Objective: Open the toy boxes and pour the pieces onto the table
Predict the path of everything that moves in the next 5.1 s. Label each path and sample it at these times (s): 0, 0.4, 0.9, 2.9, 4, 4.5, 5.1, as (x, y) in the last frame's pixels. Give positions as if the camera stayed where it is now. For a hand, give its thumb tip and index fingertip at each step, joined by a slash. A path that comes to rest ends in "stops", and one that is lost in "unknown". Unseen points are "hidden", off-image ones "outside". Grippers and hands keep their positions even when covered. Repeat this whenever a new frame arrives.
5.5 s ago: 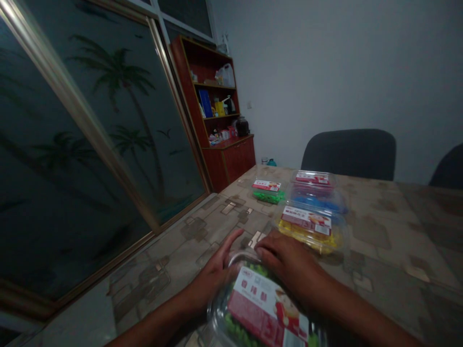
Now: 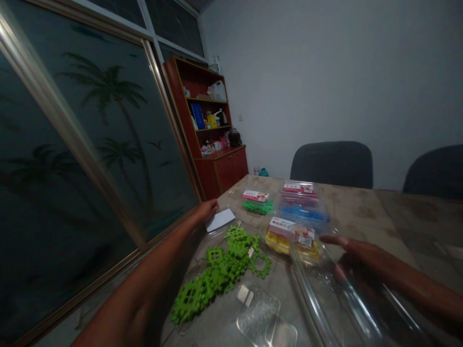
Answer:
clear plastic box tray: (340, 291) (321, 303) (327, 289) hidden hidden hidden (377, 272)
clear lid with red label: (220, 221) (230, 227) stops
clear plastic box tray: (257, 205) (257, 205) (257, 205) (255, 207) (238, 207) (238, 222) (240, 212)
clear lid with pink-red label: (255, 195) (255, 195) (255, 195) (253, 196) (234, 193) (233, 206) (235, 199)
bright green snowflake pieces: (257, 206) (257, 206) (257, 206) (255, 208) (238, 207) (239, 222) (241, 212)
clear plastic box tray: (293, 244) (280, 239) (285, 244) (299, 252) stops
clear lid with maroon label: (292, 230) (281, 227) (285, 229) (298, 238) stops
yellow snowflake pieces: (292, 245) (277, 239) (283, 245) (300, 254) stops
left hand: (223, 206)/(219, 208) (253, 226)/(252, 226) (257, 256)/(262, 260) (239, 192)/(239, 196) (217, 196)/(220, 196) (215, 213)/(217, 207) (216, 208)/(219, 202)
right hand: (334, 237)/(321, 240) (311, 245)/(297, 251) (331, 240)/(315, 246) (340, 263)/(325, 228) unknown

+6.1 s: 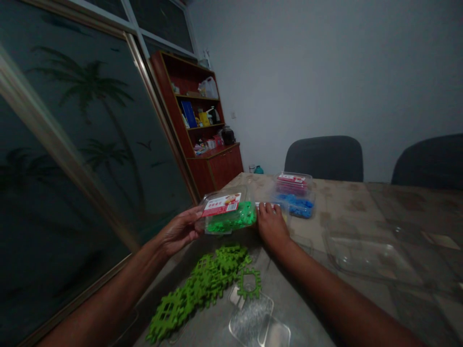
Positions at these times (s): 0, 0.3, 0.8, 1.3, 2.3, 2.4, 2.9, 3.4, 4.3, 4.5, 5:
clear plastic box tray: (231, 221) (241, 240) (275, 255) (295, 253) (249, 259) (253, 255) (290, 230) (304, 250) (318, 250) (315, 250) (308, 229)
clear lid with pink-red label: (223, 204) (233, 222) (246, 222) (189, 223) (196, 221) (195, 219) (220, 225) (220, 211) (219, 217) (223, 217) (223, 217)
bright green snowflake pieces: (233, 221) (243, 238) (274, 254) (295, 249) (243, 292) (243, 292) (255, 294) stops
left hand: (204, 218)/(209, 208) (215, 231)/(217, 219) (222, 225)/(223, 220) (173, 239)/(178, 235) (184, 240)/(187, 235) (183, 239)/(187, 233) (200, 224)/(200, 220) (201, 212)/(202, 204) (204, 214)/(203, 214) (224, 213)/(226, 212) (283, 214)/(289, 213)
right hand: (259, 218)/(256, 212) (281, 228)/(270, 216) (308, 237)/(298, 223) (318, 232)/(311, 218) (261, 280)/(243, 260) (265, 279)/(246, 262) (317, 218)/(309, 205) (332, 225)/(318, 220) (357, 220)/(345, 225) (350, 220)/(341, 227) (419, 225)/(408, 224)

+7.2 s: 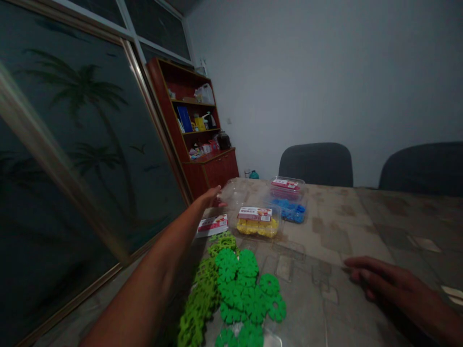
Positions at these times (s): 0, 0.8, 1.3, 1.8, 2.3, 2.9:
clear lid with red label: (213, 229) (206, 239) stops
clear lid with pink-red label: (213, 224) (204, 234) stops
clear plastic box tray: (258, 226) (258, 226) (258, 226) (258, 226) (256, 226) (308, 282)
clear lid with maroon label: (255, 214) (255, 214) (255, 214) (255, 214) (255, 215) (308, 265)
yellow snowflake pieces: (258, 227) (258, 227) (258, 227) (258, 227) (254, 228) (309, 289)
left hand: (223, 187)/(224, 192) (200, 229)/(203, 221) (235, 203)/(234, 202) (232, 209)/(230, 209) (224, 209)/(225, 205) (269, 255)/(266, 245)
right hand: (358, 270)/(346, 269) (353, 275)/(343, 274) (354, 278)/(344, 277) (332, 259)/(322, 253) (277, 235)/(266, 223) (354, 311)/(335, 276)

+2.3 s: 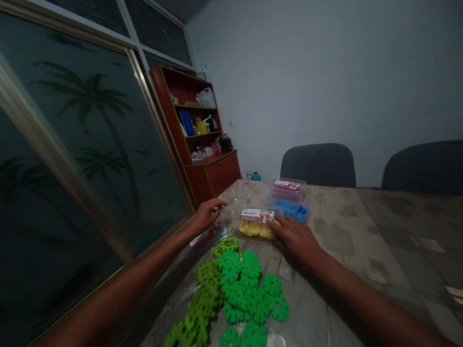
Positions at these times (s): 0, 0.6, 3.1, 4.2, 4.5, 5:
clear plastic box tray: (258, 227) (309, 281) (321, 322) (335, 346) (333, 340) (294, 274)
clear lid with maroon label: (257, 216) (308, 260) (328, 295) hidden hidden hidden
yellow snowflake pieces: (256, 229) (309, 285) (315, 310) (326, 333) (323, 325) (292, 264)
left hand: (226, 210)/(227, 207) (271, 255)/(268, 246) outside/(291, 244) (286, 288)/(280, 292) (280, 282)/(271, 288) (259, 251)/(269, 250)
right hand: (279, 236)/(268, 224) (355, 310)/(337, 276) (334, 280)/(315, 271) unknown

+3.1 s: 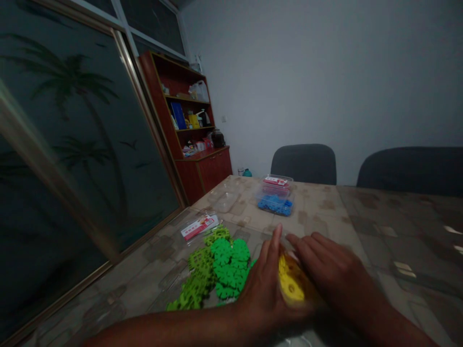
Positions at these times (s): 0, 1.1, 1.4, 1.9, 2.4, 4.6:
clear plastic box tray: (295, 284) (305, 307) (305, 302) (277, 254) (221, 222) (220, 189)
clear lid with maroon label: (302, 266) hidden hidden hidden (360, 303) (359, 292)
yellow snowflake pieces: (293, 282) (301, 304) (299, 299) (276, 250) (221, 220) (265, 262)
left hand: (318, 318)/(276, 230) (270, 267)/(265, 271) (265, 262)/(257, 268) (248, 237)/(257, 237) (206, 215)/(210, 205) (206, 179)/(206, 182)

